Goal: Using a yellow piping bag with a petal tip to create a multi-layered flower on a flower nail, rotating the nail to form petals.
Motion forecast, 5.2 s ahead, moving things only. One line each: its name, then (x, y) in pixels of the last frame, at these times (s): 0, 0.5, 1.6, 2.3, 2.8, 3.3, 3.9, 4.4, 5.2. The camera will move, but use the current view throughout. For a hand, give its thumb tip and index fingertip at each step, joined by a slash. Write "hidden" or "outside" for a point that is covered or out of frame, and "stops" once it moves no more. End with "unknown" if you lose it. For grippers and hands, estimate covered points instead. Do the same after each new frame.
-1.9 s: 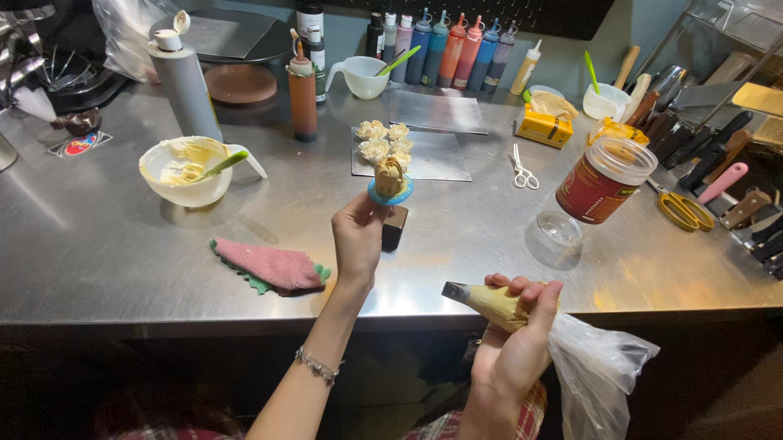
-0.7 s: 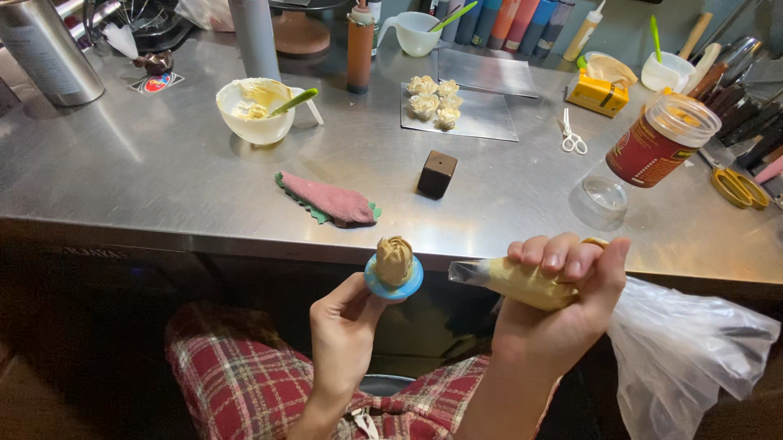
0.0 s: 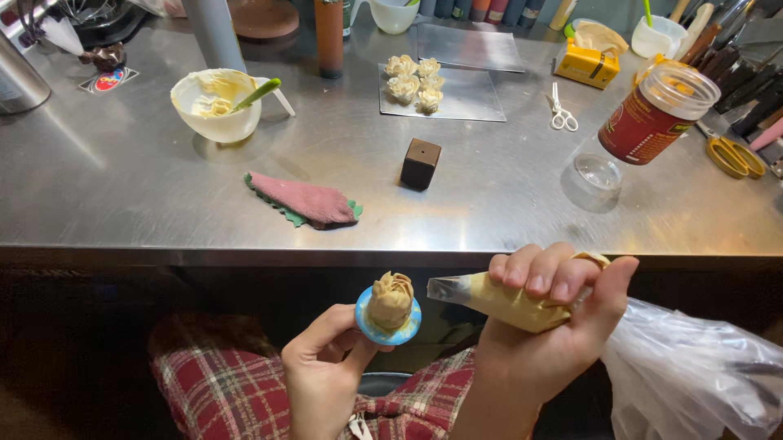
blue flower nail with buttercream flower: (388, 310) (394, 323) (405, 339) (413, 343) (413, 344) (409, 347) (394, 356) (395, 363) (407, 366)
yellow piping bag with metal tip: (524, 303) (516, 305) (523, 317) (540, 316) (543, 318) (542, 319) (551, 331) (541, 329) (542, 327)
left hand: (388, 329)/(386, 315) (393, 343)/(389, 325) (407, 360)/(398, 340) (415, 363)/(406, 342) (414, 363)/(405, 341) (412, 364)/(401, 342) (388, 372)/(381, 351) (388, 376)/(382, 361) (403, 381)/(395, 365)
right hand: (634, 268)/(556, 305) (628, 269)/(547, 312) (649, 289)/(556, 335) (675, 304)/(577, 344) (673, 305)/(580, 343) (670, 306)/(578, 345) (694, 314)/(597, 363) (695, 299)/(584, 360) (698, 294)/(587, 352)

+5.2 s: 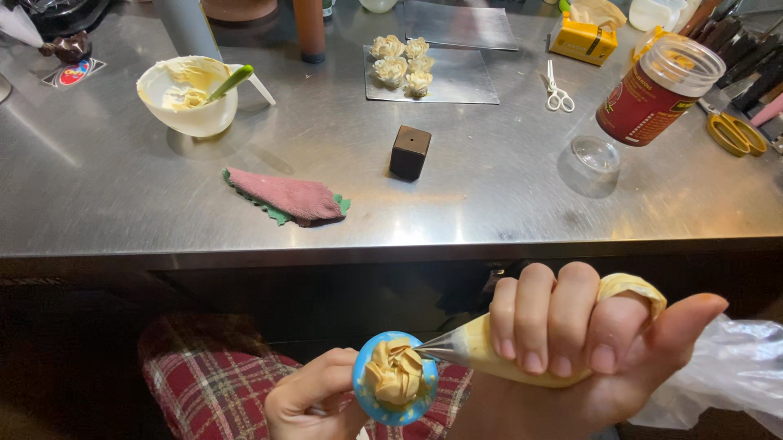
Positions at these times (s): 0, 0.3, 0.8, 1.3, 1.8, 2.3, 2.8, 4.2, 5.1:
blue flower nail with buttercream flower: (395, 376) (400, 377) (402, 378) (400, 377) (396, 376) (392, 375) (381, 370) (377, 369) (386, 370)
yellow piping bag with metal tip: (538, 345) (545, 346) (547, 346) (546, 347) (543, 349) (535, 349) (527, 352) (524, 355) (537, 356)
left hand: (392, 393)/(382, 376) (397, 394)/(387, 372) (399, 390)/(392, 373) (400, 393)/(390, 373) (394, 392)/(383, 376) (388, 386)/(378, 371) (382, 383)/(369, 367) (366, 403)/(363, 371) (388, 385)/(375, 370)
right hand: (717, 308)/(590, 376) (727, 312)/(605, 380) (730, 328)/(606, 381) (724, 336)/(604, 383) (712, 342)/(595, 383) (700, 345)/(587, 383) (696, 340)/(580, 391) (726, 343)/(565, 400) (735, 355)/(586, 398)

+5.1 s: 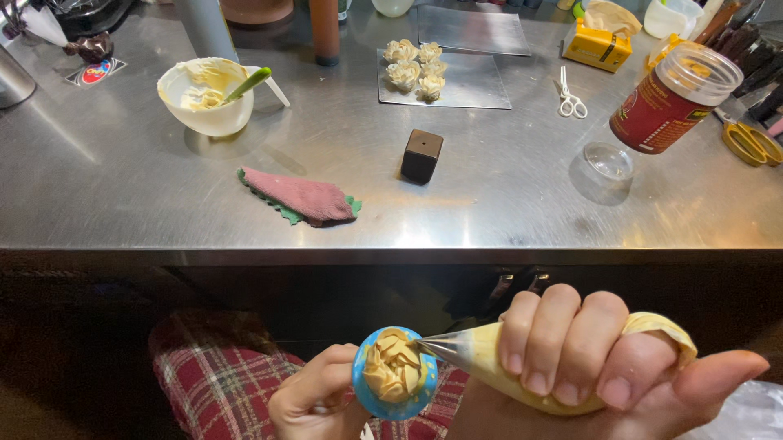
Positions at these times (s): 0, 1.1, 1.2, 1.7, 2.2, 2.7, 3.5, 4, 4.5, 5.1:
blue flower nail with buttercream flower: (394, 372) (391, 376) (391, 375) (386, 372) (370, 363) (371, 379) stops
yellow piping bag with metal tip: (548, 362) (541, 362) (540, 362) (533, 361) (559, 356) (536, 368) (518, 352) (517, 347) (515, 348) (511, 348)
left hand: (395, 386)/(383, 371) (384, 393)/(378, 380) (383, 392)/(376, 380) (380, 388)/(371, 380) (369, 372)/(359, 364) (352, 424)/(360, 384) (363, 416)/(364, 377) (357, 412)/(361, 375) (358, 400)/(363, 376) (362, 408)/(363, 373)
right hand: (749, 367)/(597, 405) (714, 370)/(590, 404) (715, 371)/(587, 403) (707, 370)/(582, 404) (768, 378)/(617, 414) (770, 357)/(592, 433) (744, 339)/(567, 401) (724, 340)/(568, 391) (706, 349)/(568, 394) (692, 348)/(566, 388)

